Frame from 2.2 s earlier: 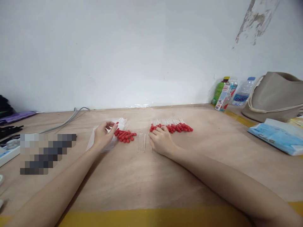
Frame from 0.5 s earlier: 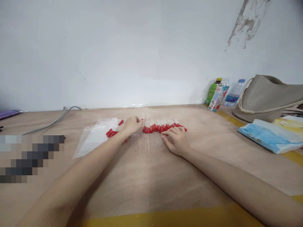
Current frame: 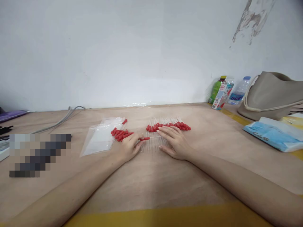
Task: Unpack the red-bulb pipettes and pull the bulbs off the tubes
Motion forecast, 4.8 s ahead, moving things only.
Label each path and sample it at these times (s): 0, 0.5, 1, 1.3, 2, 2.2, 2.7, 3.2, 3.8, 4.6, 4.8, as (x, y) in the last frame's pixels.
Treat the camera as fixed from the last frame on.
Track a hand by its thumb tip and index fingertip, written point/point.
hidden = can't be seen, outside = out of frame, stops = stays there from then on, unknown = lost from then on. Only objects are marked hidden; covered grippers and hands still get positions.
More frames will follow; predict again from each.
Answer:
red rubber bulb: (145, 139) (149, 144) (151, 147) (151, 148) (140, 140) (120, 123) (114, 129) hidden hidden hidden hidden
clear pipette tube: (156, 137) (157, 143) (157, 146) (157, 148) (164, 139) (159, 139) (152, 141) (150, 141) hidden hidden hidden
left hand: (143, 141)/(143, 141) (152, 146)/(154, 139) (152, 147)/(155, 145) (151, 149)/(153, 149) (138, 140)/(140, 139) (123, 125)/(125, 122) (117, 125)/(114, 127) (129, 122)/(127, 120) (126, 122)/(127, 118) (132, 125)/(130, 123) (149, 126)/(144, 125)
right hand: (161, 146)/(157, 132) (160, 144)/(156, 143) (158, 147)/(154, 148) (159, 150)/(155, 150) (170, 141)/(167, 138) (164, 143)/(159, 140) (153, 138)/(152, 139) (145, 151)/(149, 139) (148, 147)/(151, 138) (164, 141)/(165, 135) (167, 137)/(168, 133)

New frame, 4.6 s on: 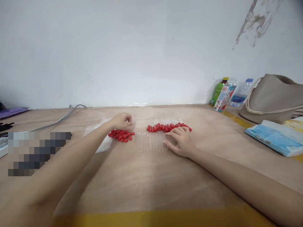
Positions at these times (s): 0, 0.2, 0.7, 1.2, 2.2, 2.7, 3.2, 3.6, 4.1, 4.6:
red rubber bulb: (148, 129) (148, 129) (148, 129) (137, 122) (150, 144) (152, 147) (152, 150) (139, 149) (114, 122) (118, 130)
clear pipette tube: (151, 122) (151, 122) (151, 122) (147, 118) (158, 144) (158, 147) (158, 150) (168, 138) (165, 137) (157, 142)
left hand: (133, 124)/(130, 123) (150, 126)/(145, 125) (153, 128)/(148, 128) (141, 123)/(141, 122) (151, 145)/(154, 142) (152, 149)/(155, 148) (152, 150)/(154, 152) (138, 148)/(141, 146) (116, 123)/(115, 118) (124, 130)/(123, 129)
right hand: (165, 142)/(165, 136) (168, 137)/(169, 133) (167, 138)/(167, 134) (168, 137)/(168, 128) (158, 147)/(157, 145) (159, 149)/(157, 149) (161, 151)/(159, 151) (174, 140)/(171, 140) (169, 139)/(165, 138) (156, 143)/(156, 141)

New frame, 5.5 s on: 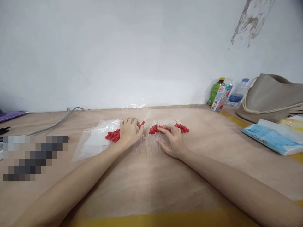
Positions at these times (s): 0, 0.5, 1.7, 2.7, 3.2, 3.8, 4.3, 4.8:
red rubber bulb: (142, 125) (147, 143) (150, 147) (134, 130) (127, 123) (113, 129) hidden hidden
clear pipette tube: (147, 115) (157, 143) (155, 148) (165, 143) (164, 137) (163, 145) hidden hidden
left hand: (142, 126)/(140, 127) (146, 144)/(145, 143) (152, 149)/(154, 151) (143, 145)/(145, 147) (128, 126)/(131, 121) (122, 128)/(118, 129) (132, 124)/(129, 127) (156, 127)/(151, 133)
right hand: (159, 140)/(159, 129) (158, 145)/(155, 142) (157, 150)/(155, 151) (169, 144)/(165, 144) (170, 140)/(166, 138) (164, 147)/(166, 143) (163, 148)/(165, 142) (171, 137)/(170, 139)

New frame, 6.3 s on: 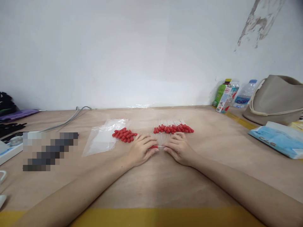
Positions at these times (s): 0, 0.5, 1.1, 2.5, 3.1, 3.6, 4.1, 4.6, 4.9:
red rubber bulb: (154, 147) (157, 151) (157, 153) (123, 119) (117, 124) hidden hidden hidden hidden
clear pipette tube: (162, 147) (162, 150) (163, 153) (167, 142) (167, 143) hidden hidden hidden hidden
red rubber bulb: hidden hidden hidden hidden (155, 131) (156, 130) (155, 130) (146, 140) (152, 145)
clear pipette tube: hidden hidden hidden hidden hidden hidden (157, 123) (159, 135) (161, 145)
left hand: (158, 149)/(157, 145) (158, 152)/(159, 152) (157, 154)/(158, 156) (125, 119)/(121, 118) (125, 120)/(121, 124) (159, 129)/(153, 129) (157, 128)/(152, 127) (147, 141)/(149, 139) (151, 146)/(154, 144)
right hand: (165, 148)/(163, 147) (164, 151)/(163, 153) (167, 154)/(165, 155) (168, 142)/(171, 139) (170, 139)/(166, 137) (172, 134)/(169, 134) (172, 133)/(170, 135) (168, 140)/(165, 129) (162, 148)/(159, 142)

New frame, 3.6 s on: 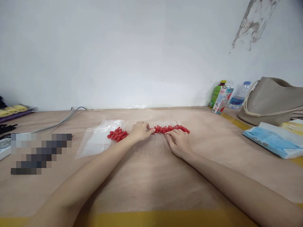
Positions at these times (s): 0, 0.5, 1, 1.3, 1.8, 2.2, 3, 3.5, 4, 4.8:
red rubber bulb: (152, 131) (151, 131) (142, 141) (148, 147) (150, 148) (152, 152) (141, 147) (121, 120) (112, 129) hidden
clear pipette tube: hidden (153, 124) (155, 136) (157, 146) (156, 148) (157, 152) (169, 138) (164, 143) (164, 143) hidden
left hand: (155, 130)/(149, 130) (153, 129)/(149, 128) (143, 142)/(145, 141) (147, 148)/(150, 145) (151, 150)/(154, 148) (150, 153)/(153, 153) (140, 148)/(144, 145) (122, 122)/(120, 118) (120, 130)/(116, 129) (151, 130)/(147, 131)
right hand: (168, 135)/(165, 135) (168, 134)/(166, 136) (164, 141)/(161, 130) (158, 149)/(155, 143) (158, 151)/(155, 148) (159, 153)/(157, 154) (173, 140)/(169, 138) (167, 143)/(166, 141) (165, 143)/(165, 141) (166, 144)/(164, 139)

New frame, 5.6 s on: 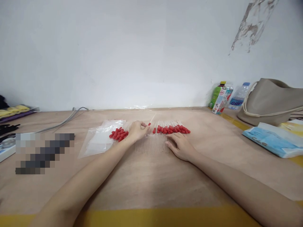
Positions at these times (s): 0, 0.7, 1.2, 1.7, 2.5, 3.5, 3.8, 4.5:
red rubber bulb: (148, 125) (149, 145) (151, 150) (154, 151) (155, 153) (155, 153) (154, 153) (139, 138)
clear pipette tube: (153, 117) (161, 142) (160, 149) (159, 151) (159, 154) (160, 153) (160, 153) (168, 139)
left hand: (150, 127)/(147, 129) (148, 146)/(146, 146) (154, 152)/(154, 145) (156, 152)/(157, 151) (155, 154)/(157, 158) (156, 153)/(156, 153) (155, 154)/(154, 157) (138, 140)/(141, 139)
right hand: (167, 142)/(166, 138) (167, 146)/(168, 130) (162, 150)/(160, 148) (159, 152)/(158, 151) (161, 157)/(160, 158) (160, 154)/(158, 155) (161, 155)/(159, 154) (175, 141)/(172, 139)

